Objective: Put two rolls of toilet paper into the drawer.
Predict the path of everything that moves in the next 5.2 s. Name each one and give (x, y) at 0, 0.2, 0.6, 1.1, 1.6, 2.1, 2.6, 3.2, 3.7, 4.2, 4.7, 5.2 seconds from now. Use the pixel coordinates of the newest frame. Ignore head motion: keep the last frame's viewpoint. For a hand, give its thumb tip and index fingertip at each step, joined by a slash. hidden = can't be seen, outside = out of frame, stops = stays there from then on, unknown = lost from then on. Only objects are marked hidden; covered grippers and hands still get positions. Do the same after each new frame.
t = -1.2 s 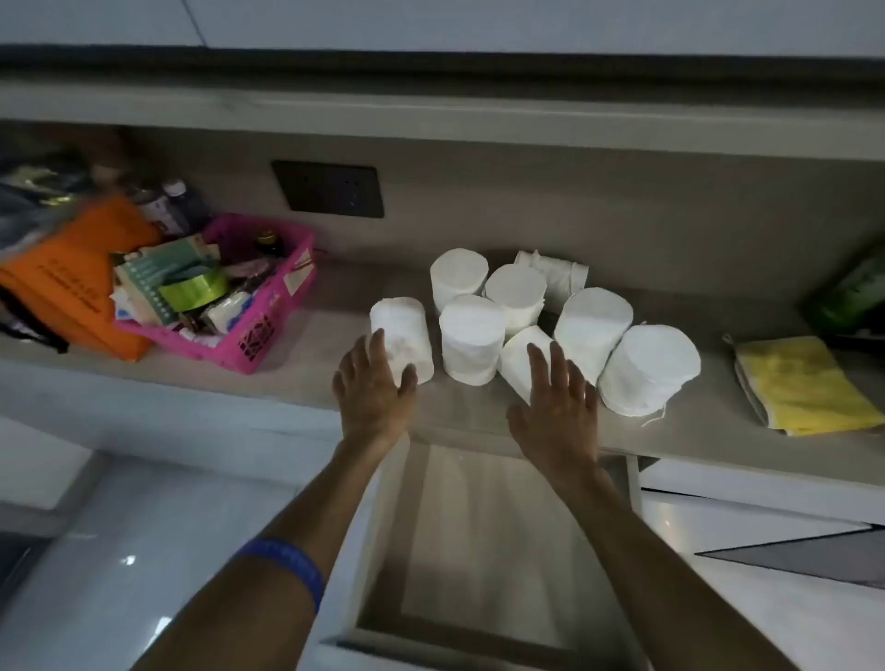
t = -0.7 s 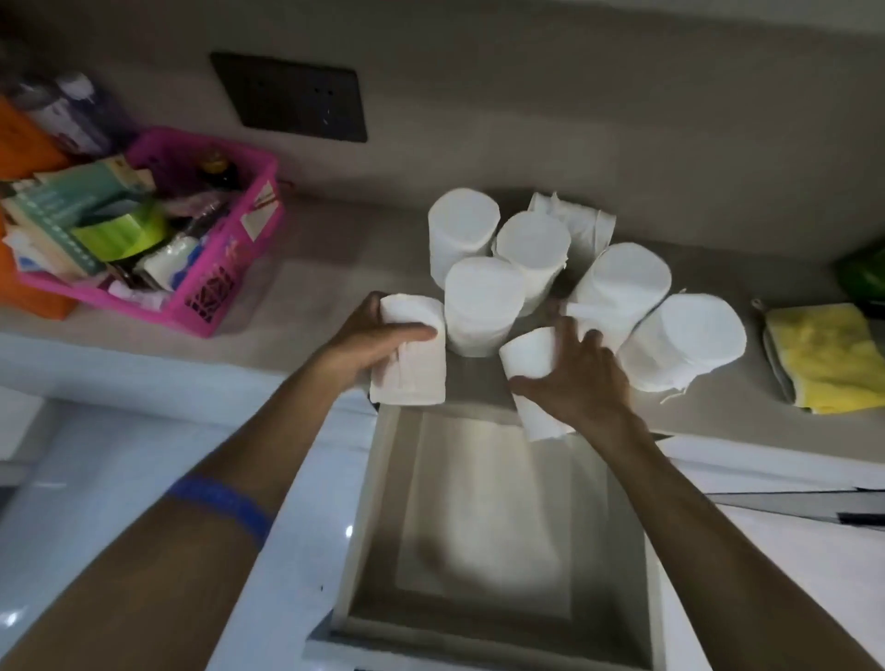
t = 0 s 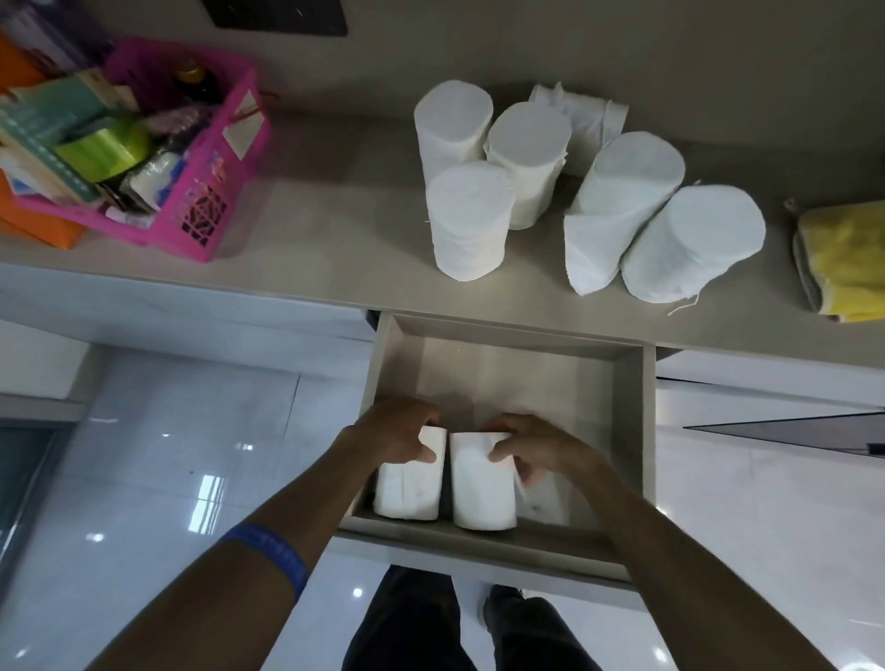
white toilet paper roll: (483, 480) (458, 480) stops
white toilet paper roll: (469, 220) (469, 220) (469, 220) (469, 220) (484, 209) (440, 362) (525, 453) (523, 492) stops
white toilet paper roll: (621, 208) (621, 208) (621, 208) (621, 208) (599, 219) (566, 323) (620, 443) (591, 497) stops
white toilet paper roll: (528, 159) (528, 159) (528, 159) (528, 159) (528, 159) (528, 159) (528, 159) (528, 159) (542, 164) (444, 370) (425, 388) (417, 382)
white toilet paper roll: (693, 244) (693, 244) (693, 244) (693, 244) (693, 244) (693, 244) (693, 244) (693, 244) (671, 248) (556, 390) (482, 375) (474, 385)
left hand: (435, 457)/(432, 426) (420, 457)/(424, 429) (411, 447)/(420, 428) (444, 343)/(429, 313) (498, 234)/(469, 166) (458, 376)/(429, 309) (558, 445)/(530, 406) (529, 472)/(519, 450) (577, 182)/(539, 112) (441, 374)/(441, 309) (433, 360)/(439, 334) (450, 288)/(440, 275)
right hand: (480, 457)/(477, 437) (448, 464)/(470, 442) (446, 460)/(458, 439) (492, 374)/(498, 357) (626, 240)/(621, 143) (563, 314)/(599, 274) (608, 432)/(610, 391) (575, 461)/(570, 441) (634, 271)/(698, 197) (556, 391)/(574, 333) (481, 367)/(493, 348) (490, 311)/(491, 318)

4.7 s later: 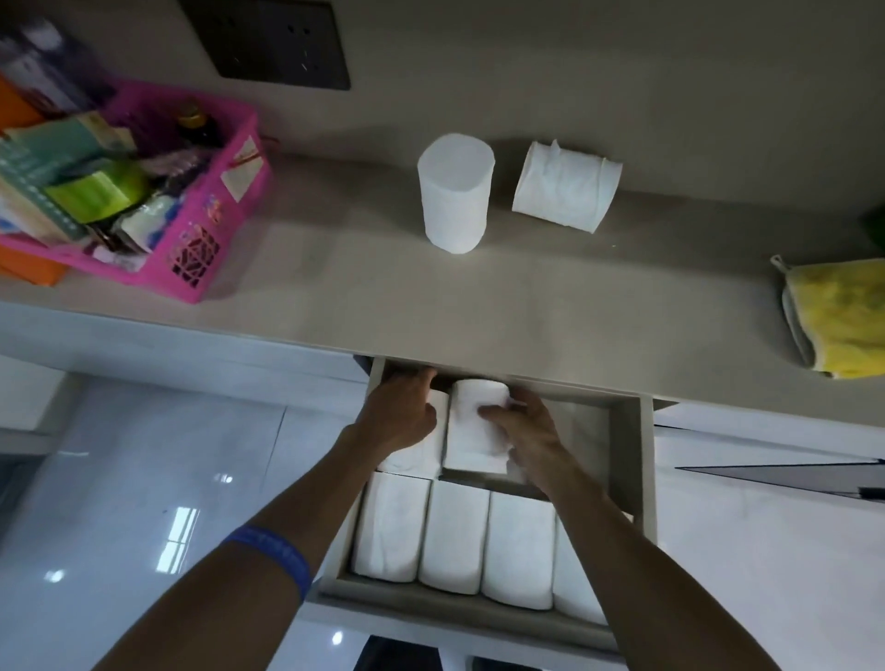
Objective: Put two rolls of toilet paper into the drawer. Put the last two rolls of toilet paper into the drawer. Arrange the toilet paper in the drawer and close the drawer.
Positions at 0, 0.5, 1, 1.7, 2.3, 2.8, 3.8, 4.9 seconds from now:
white toilet paper roll: (455, 192) (455, 192) (464, 191) (547, 459) (538, 454) (534, 453) (534, 453) hidden
white toilet paper roll: (567, 187) (567, 187) (552, 196) (617, 460) (593, 456) (593, 463) (593, 463) hidden
grey-beige drawer: (495, 512) (495, 512) (495, 512) (495, 512) (495, 512) (495, 512) (495, 512) (505, 385)
left hand: (428, 408)/(434, 380) (448, 339)/(438, 324) (485, 212)/(455, 148) (567, 438)/(534, 401) (557, 444)/(544, 403) (520, 450)/(513, 406) (389, 628)/(399, 650) (380, 361)/(407, 376)
right hand: (477, 416)/(490, 397) (488, 363)/(490, 370) (544, 226)/(587, 170) (601, 461)/(651, 436) (581, 447)/(591, 404) (582, 470)/(590, 409) outside (674, 396)/(604, 404)

